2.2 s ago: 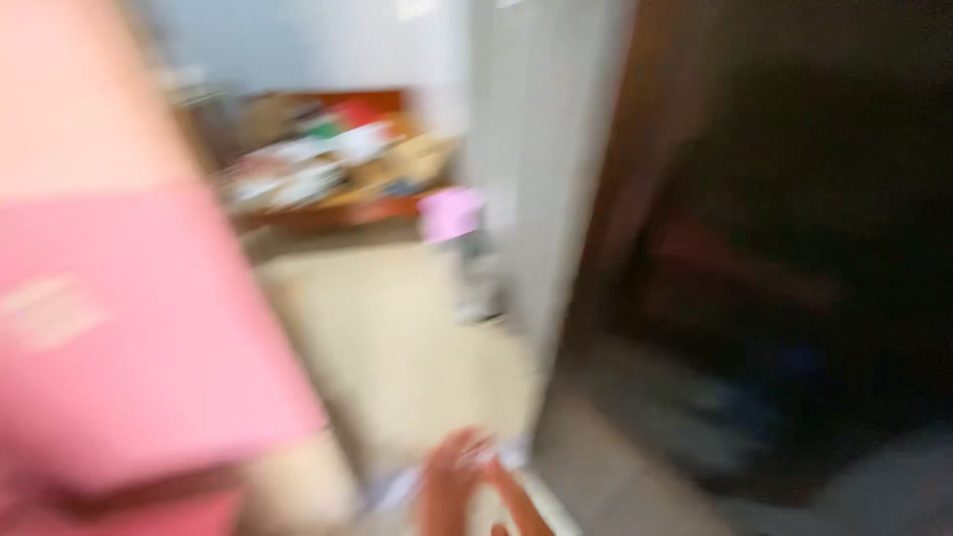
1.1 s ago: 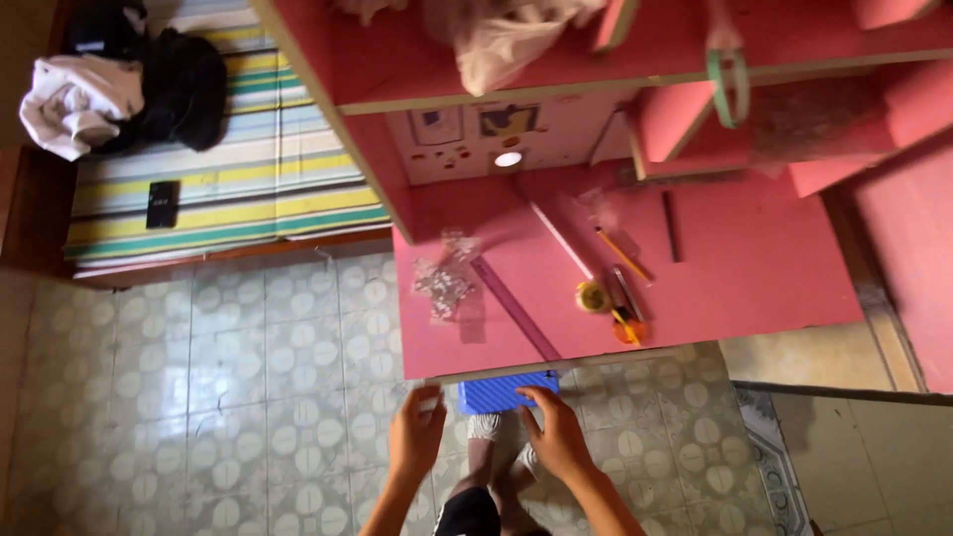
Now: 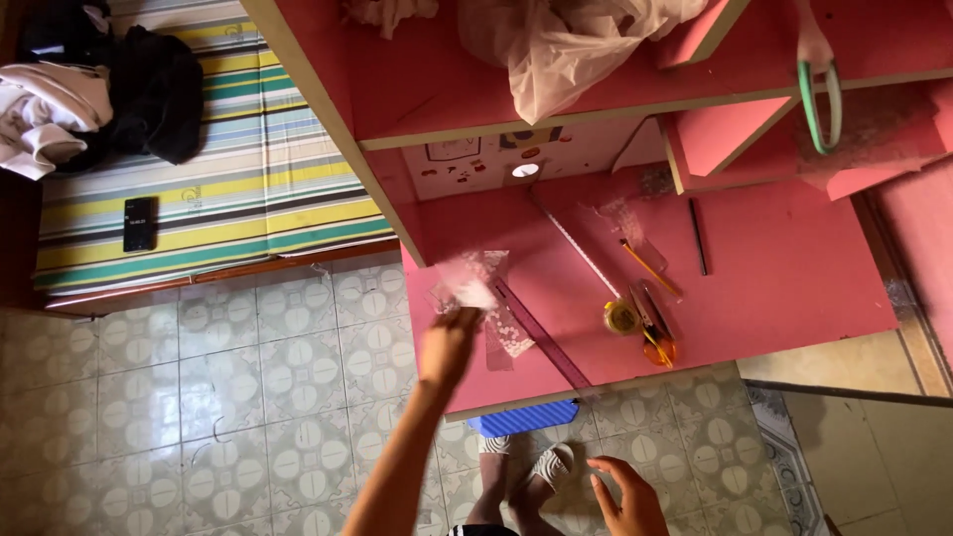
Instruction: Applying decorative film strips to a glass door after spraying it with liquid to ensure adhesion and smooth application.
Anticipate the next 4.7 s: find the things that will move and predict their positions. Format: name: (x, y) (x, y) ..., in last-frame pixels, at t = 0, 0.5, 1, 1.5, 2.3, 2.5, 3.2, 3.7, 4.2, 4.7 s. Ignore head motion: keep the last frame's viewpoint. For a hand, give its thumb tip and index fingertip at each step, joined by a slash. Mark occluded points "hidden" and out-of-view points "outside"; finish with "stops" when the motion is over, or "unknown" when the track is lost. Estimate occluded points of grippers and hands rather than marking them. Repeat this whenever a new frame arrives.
short patterned film strip: (469, 290) (449, 305) (454, 327) (699, 431) hidden hidden hidden hidden hidden hidden
left hand: (474, 318)/(477, 313) (432, 307)/(416, 282) (434, 312)/(420, 328) (682, 395)/(672, 392) unknown
right hand: (595, 477)/(589, 461) (613, 496)/(607, 480) (620, 492)/(614, 480) (751, 489)/(726, 441) unknown

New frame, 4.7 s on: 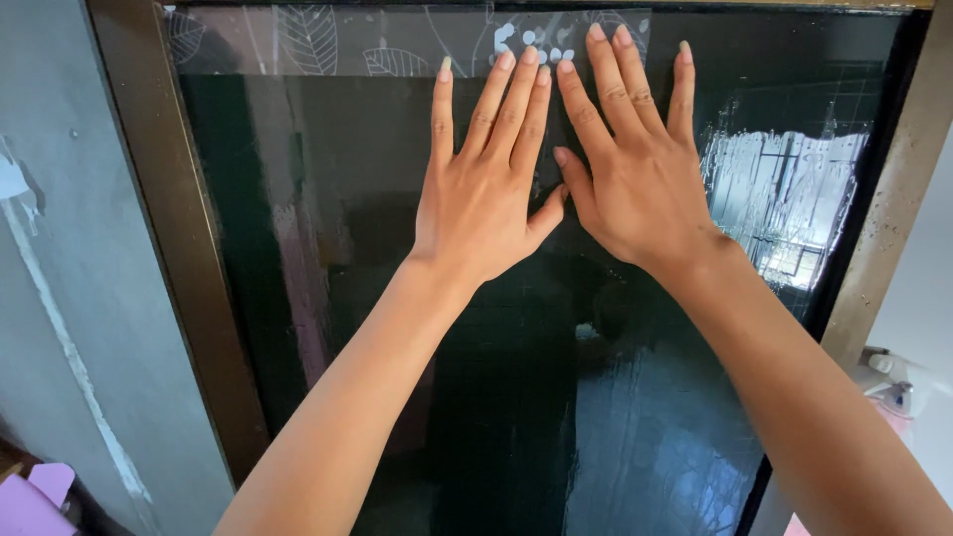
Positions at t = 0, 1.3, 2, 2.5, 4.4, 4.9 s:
left hand: (577, 179)/(549, 72) (577, 176)/(548, 65) (572, 173)/(550, 65) (489, 144)/(455, 54) unknown
right hand: (557, 142)/(558, 63) (555, 145)/(582, 52) stops

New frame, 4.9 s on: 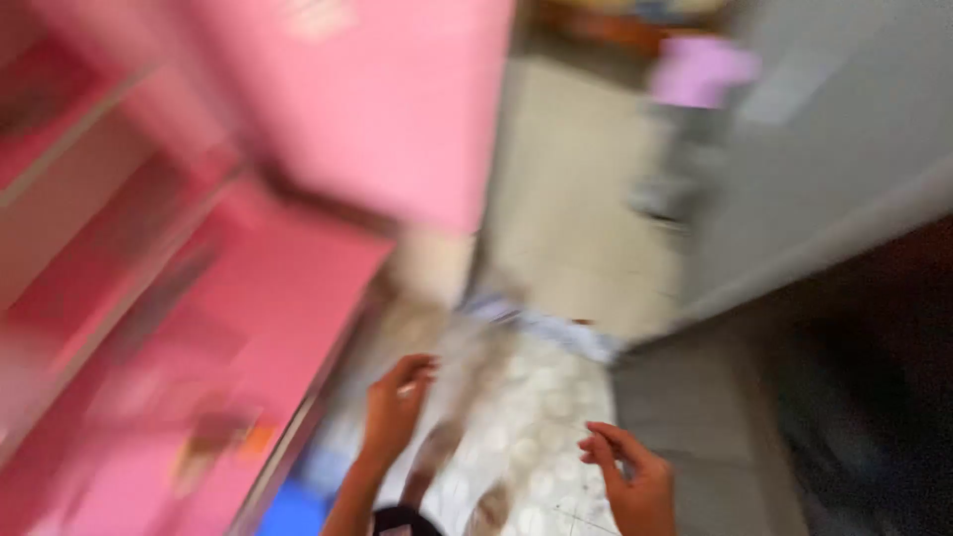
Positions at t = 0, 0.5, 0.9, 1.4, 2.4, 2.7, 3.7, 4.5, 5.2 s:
long floral film strip: hidden hidden outside outside (180, 428) (534, 382) outside hidden hidden
left hand: (427, 377)/(434, 365) outside outside outside (232, 437)/(242, 413) (516, 370)/(536, 369) outside unknown
right hand: (597, 441)/(588, 430) (415, 490)/(410, 484) outside/(306, 530) (350, 514)/(350, 507) (379, 472)/(385, 432) (510, 411)/(513, 394) outside unknown

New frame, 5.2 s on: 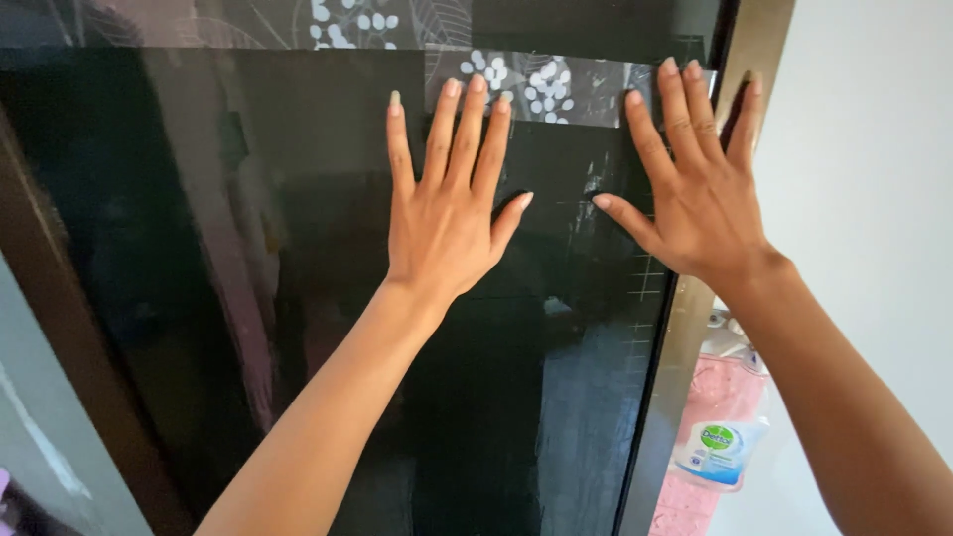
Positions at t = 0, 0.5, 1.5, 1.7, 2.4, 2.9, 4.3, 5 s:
long floral film strip: (573, 91) (584, 55) (590, 20) stops
left hand: (535, 190)/(507, 100) (529, 160)/(503, 66) (537, 130)/(503, 31) (535, 130)/(503, 33) (538, 130)/(503, 33) (536, 130)/(505, 31) (514, 124)/(442, 17) (513, 120)/(447, 17)
right hand: (593, 200)/(626, 94) (600, 150)/(630, 46) (608, 135)/(646, 40) (610, 137)/(647, 41) (608, 121)/(668, 23) (607, 96)/(677, 12) (615, 107)/(689, 14) (616, 107)/(691, 13)

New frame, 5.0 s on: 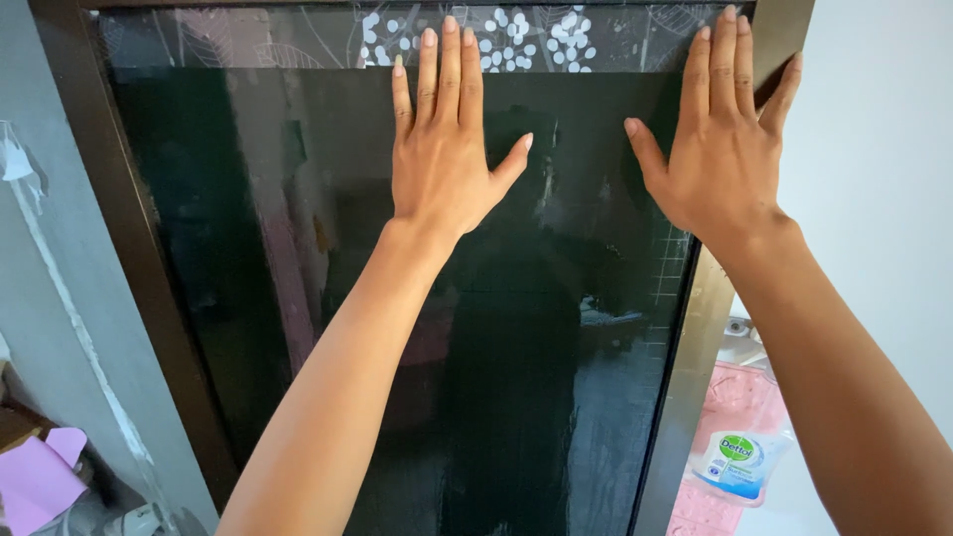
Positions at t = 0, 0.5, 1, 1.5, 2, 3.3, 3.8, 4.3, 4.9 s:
left hand: (534, 127)/(476, 37) (529, 118)/(463, 30) (485, 108)/(422, 31) (524, 128)/(482, 46) (524, 128)/(481, 48) outside unknown
right hand: (628, 115)/(701, 29) (628, 115)/(699, 28) (628, 115)/(700, 30) (630, 115)/(703, 29) (628, 117)/(697, 34) outside unknown

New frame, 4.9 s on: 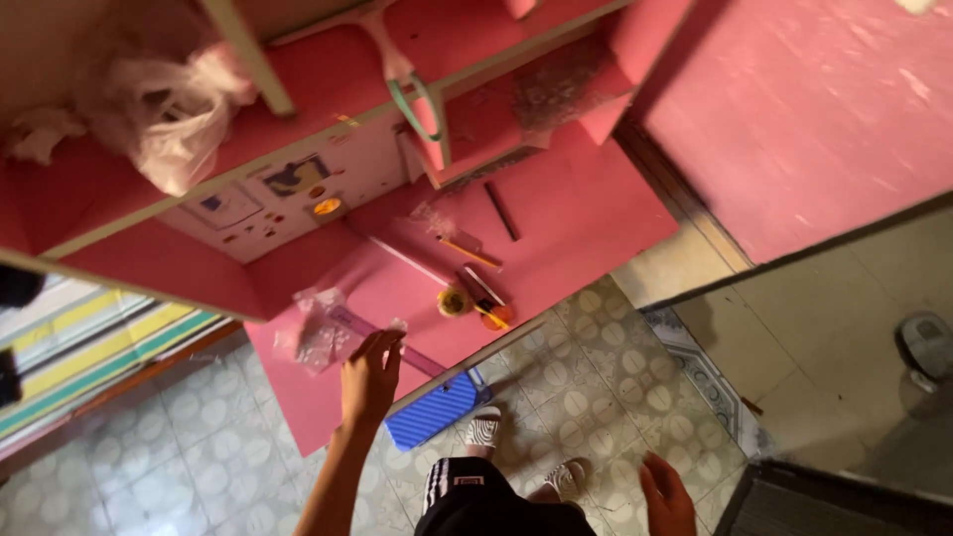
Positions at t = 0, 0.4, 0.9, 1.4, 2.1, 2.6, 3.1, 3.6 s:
long translucent patterned film strip: (380, 331) (595, 331) (507, 375) (424, 356) (424, 356) (424, 356) hidden hidden
short translucent film strip: hidden hidden hidden (307, 340) (306, 341) (320, 349) (581, 340) outside
left hand: (399, 344)/(405, 334) (620, 339)/(631, 278) (465, 358)/(461, 345) (368, 393)/(361, 388) (275, 341)/(282, 343) (286, 362)/(292, 365) (545, 339)/(547, 337) outside
right hand: (643, 469)/(649, 455) (650, 419)/(667, 365) (583, 395)/(577, 393) (492, 356)/(488, 350) (515, 391)/(512, 387) (523, 406)/(518, 401) (642, 377)/(613, 359) outside

